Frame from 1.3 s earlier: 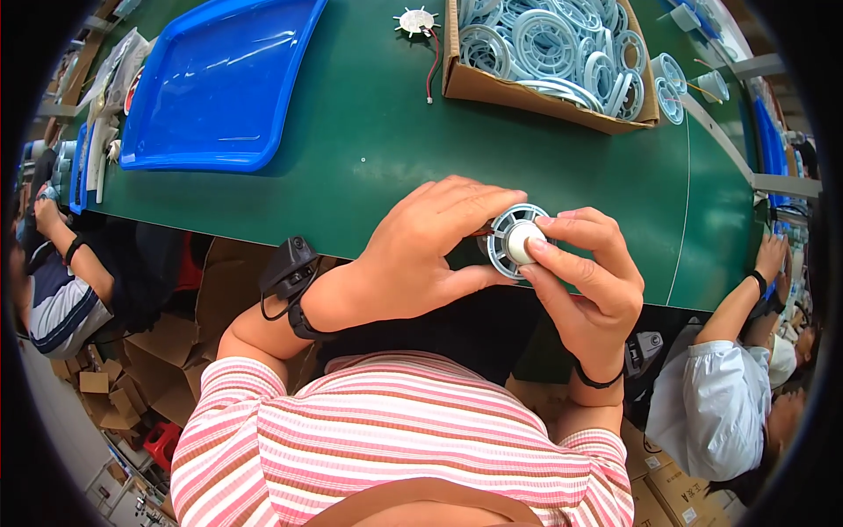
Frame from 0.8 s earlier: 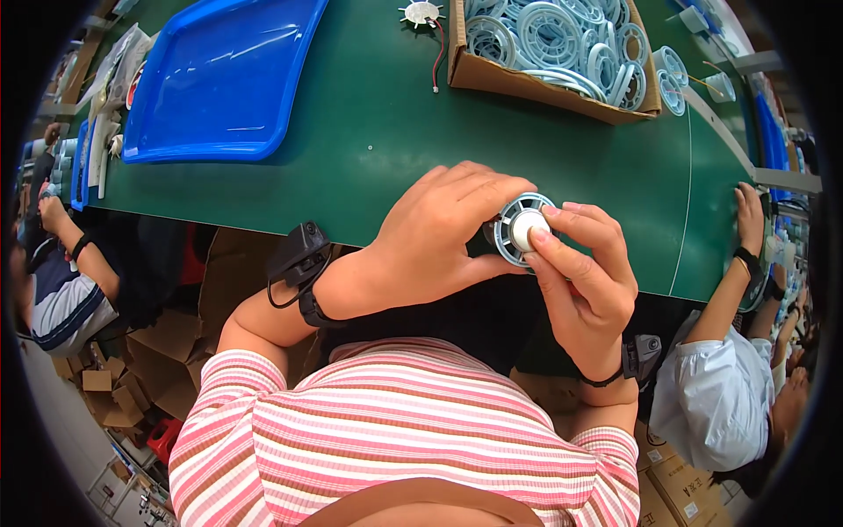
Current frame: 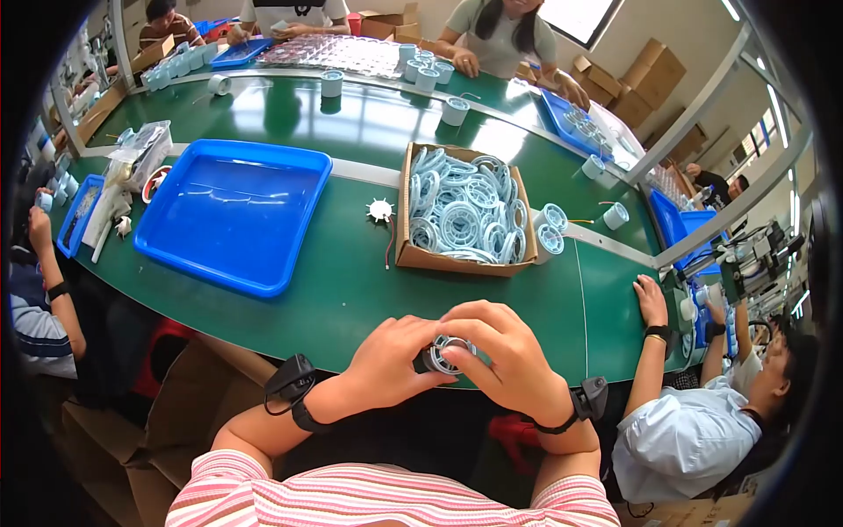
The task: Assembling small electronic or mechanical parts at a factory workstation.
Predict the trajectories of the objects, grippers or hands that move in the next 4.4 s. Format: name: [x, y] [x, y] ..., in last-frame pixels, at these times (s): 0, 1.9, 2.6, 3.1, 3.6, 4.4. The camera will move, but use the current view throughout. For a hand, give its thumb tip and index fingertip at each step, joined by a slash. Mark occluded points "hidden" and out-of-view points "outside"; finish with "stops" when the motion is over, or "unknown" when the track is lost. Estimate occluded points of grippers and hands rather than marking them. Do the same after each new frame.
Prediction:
small round speaker with red wire: [454, 353] [454, 343] [455, 337] [455, 337] [455, 338] [480, 332]
left hand: [449, 380]/[452, 332] [450, 371]/[449, 320] [452, 366]/[455, 316] [443, 363]/[443, 315] [450, 370]/[449, 317] [451, 346]/[468, 315]
right hand: [448, 360]/[442, 332] [462, 358]/[458, 337] [467, 353]/[466, 335] [489, 266]/[491, 236] [478, 341]/[476, 320] [485, 348]/[495, 309]

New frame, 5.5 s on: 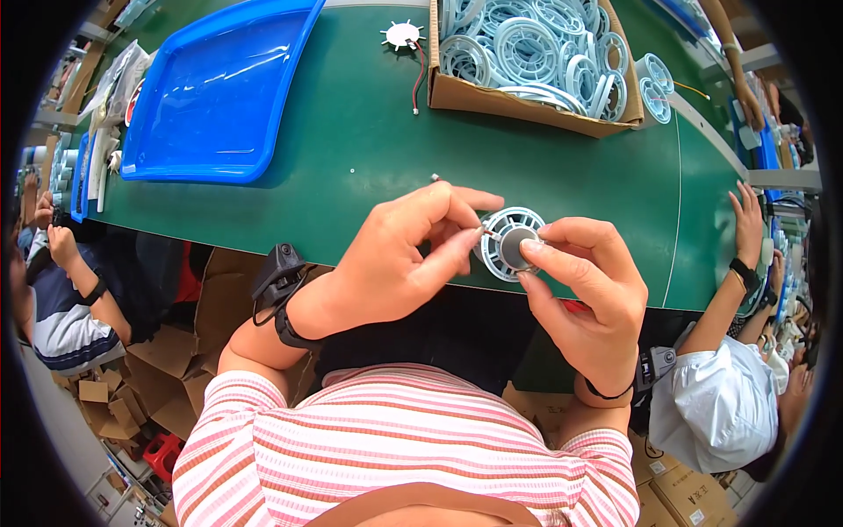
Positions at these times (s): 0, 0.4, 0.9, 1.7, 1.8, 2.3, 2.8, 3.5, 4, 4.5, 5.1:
light blue round plastic housing: [514, 244] [510, 253] [513, 253] [520, 239] [520, 235] [735, 187] hidden hidden hidden hidden hidden
small round speaker with red wire: [520, 248] [516, 255] [514, 256] [519, 243] [520, 235] [742, 189] hidden hidden hidden hidden hidden
light blue round plastic housing: [652, 103] [652, 103] [652, 103] [652, 103] [652, 103] [652, 103] [624, 172] [478, 271] [518, 215] [513, 232] [550, 248]
small round speaker with red wire: [402, 36] [402, 36] [402, 36] [402, 36] [402, 36] [402, 36] [402, 36] [402, 36] [402, 36] [402, 36] [473, 124]
left hand: [468, 243]/[479, 226] [489, 280]/[511, 216] [493, 290]/[519, 213] [494, 274]/[523, 199] [488, 270]/[522, 195] [473, 236]/[507, 190] [473, 252]/[492, 235] [460, 246]/[463, 225] [459, 174]/[462, 171] [458, 173]/[453, 158] [401, 32]/[406, 24]
right hand: [531, 277]/[530, 247] [530, 282]/[523, 253] [526, 284]/[529, 252] [508, 268]/[524, 230] [499, 263]/[505, 226] [667, 150]/[685, 127] [619, 203]/[638, 189] [443, 274]/[497, 188] [465, 241]/[545, 140] [480, 243]/[489, 165] [495, 271]/[515, 213]

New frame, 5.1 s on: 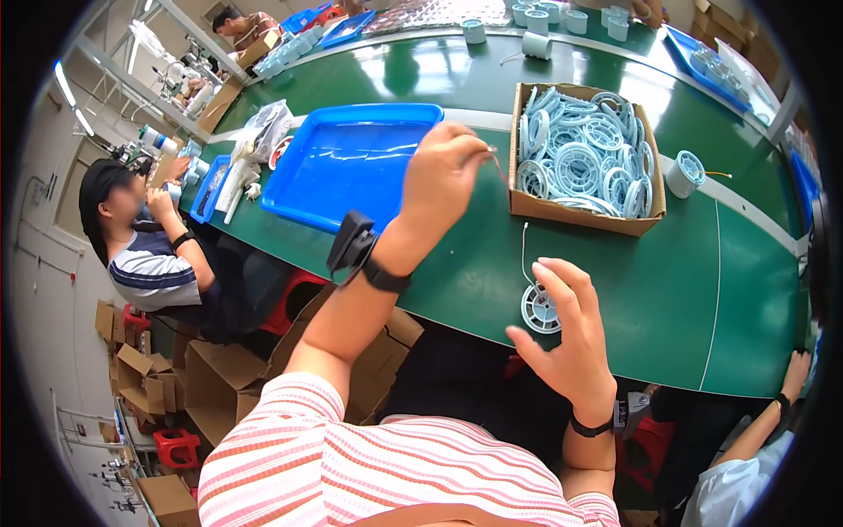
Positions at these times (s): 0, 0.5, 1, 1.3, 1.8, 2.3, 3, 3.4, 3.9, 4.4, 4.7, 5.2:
small round speaker with red wire: [526, 212] [564, 303] [568, 320] [556, 280] [570, 315] [550, 277] [570, 287] [573, 294] [559, 312] [556, 315] [556, 318] [557, 310]
left hand: [480, 159]/[483, 153] [533, 282]/[538, 271] [550, 306]/[560, 298] [538, 266]/[549, 256] [553, 288]/[563, 285] [525, 245]/[539, 241] [533, 266]/[548, 258] [539, 284]/[552, 277] [532, 296]/[536, 285] [539, 348]/[560, 289] [537, 353]/[561, 290] [504, 307]/[507, 294]
right hand: [527, 325]/[536, 276] [548, 323]/[570, 261] [544, 335]/[560, 313] [593, 342]/[609, 327] [578, 314]/[568, 306] [593, 407]/[590, 388] [557, 313]/[574, 288] [567, 327]/[579, 297] [562, 341]/[566, 311] [565, 344]/[563, 317] [567, 350]/[564, 320] [538, 342]/[548, 308]

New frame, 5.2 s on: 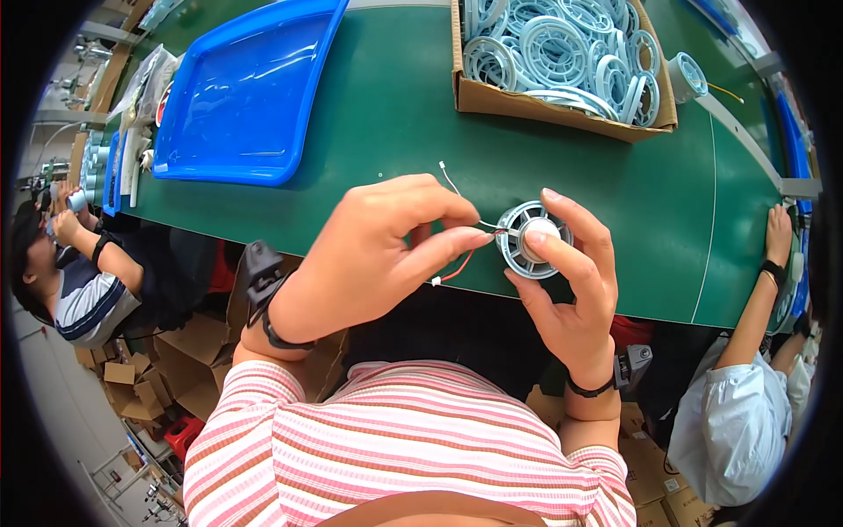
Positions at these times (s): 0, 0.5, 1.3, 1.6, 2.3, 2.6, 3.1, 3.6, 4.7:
light blue round plastic housing: [533, 240] [538, 230] [555, 236] [742, 210] [725, 183] [725, 183] hidden hidden hidden
small round speaker with red wire: [539, 240] [543, 229] [556, 265] [753, 217] [738, 184] hidden hidden hidden hidden
light blue round housing with yellow wire: [685, 78] [685, 78] [685, 78] [685, 78] [685, 78] [669, 84] [557, 212] [593, 212] [508, 186]
left hand: [463, 235]/[464, 217] [468, 219]/[489, 209] [481, 206]/[488, 178] [435, 149]/[439, 134] [405, 155]/[404, 144] [400, 164]/[396, 153] [506, 235]/[535, 211] [502, 234]/[520, 228] [391, 185]/[355, 125]
right hand: [510, 271]/[525, 237] [511, 264]/[529, 224] [542, 264]/[542, 260] [725, 213]/[751, 207] [647, 89]/[670, 63] [645, 101]/[664, 70] [515, 235]/[547, 152] [528, 233]/[557, 160] [524, 234]/[530, 235]

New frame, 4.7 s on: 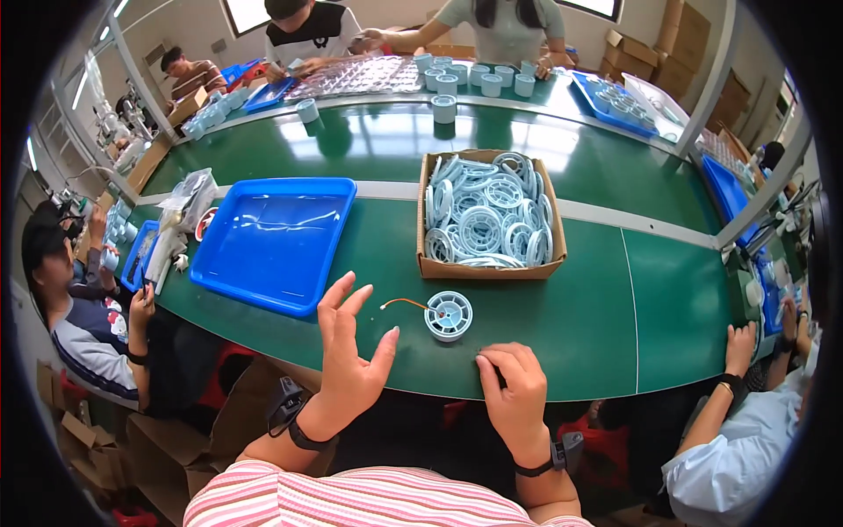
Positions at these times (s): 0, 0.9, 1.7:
large blue plastic tray: [274, 242] [290, 244] [437, 182]
left hand: [386, 328]/[365, 286] [330, 318]/[333, 298] [414, 341]/[435, 327]
right hand: [481, 360]/[485, 359] [542, 375]/[549, 395] [549, 373]/[524, 368]

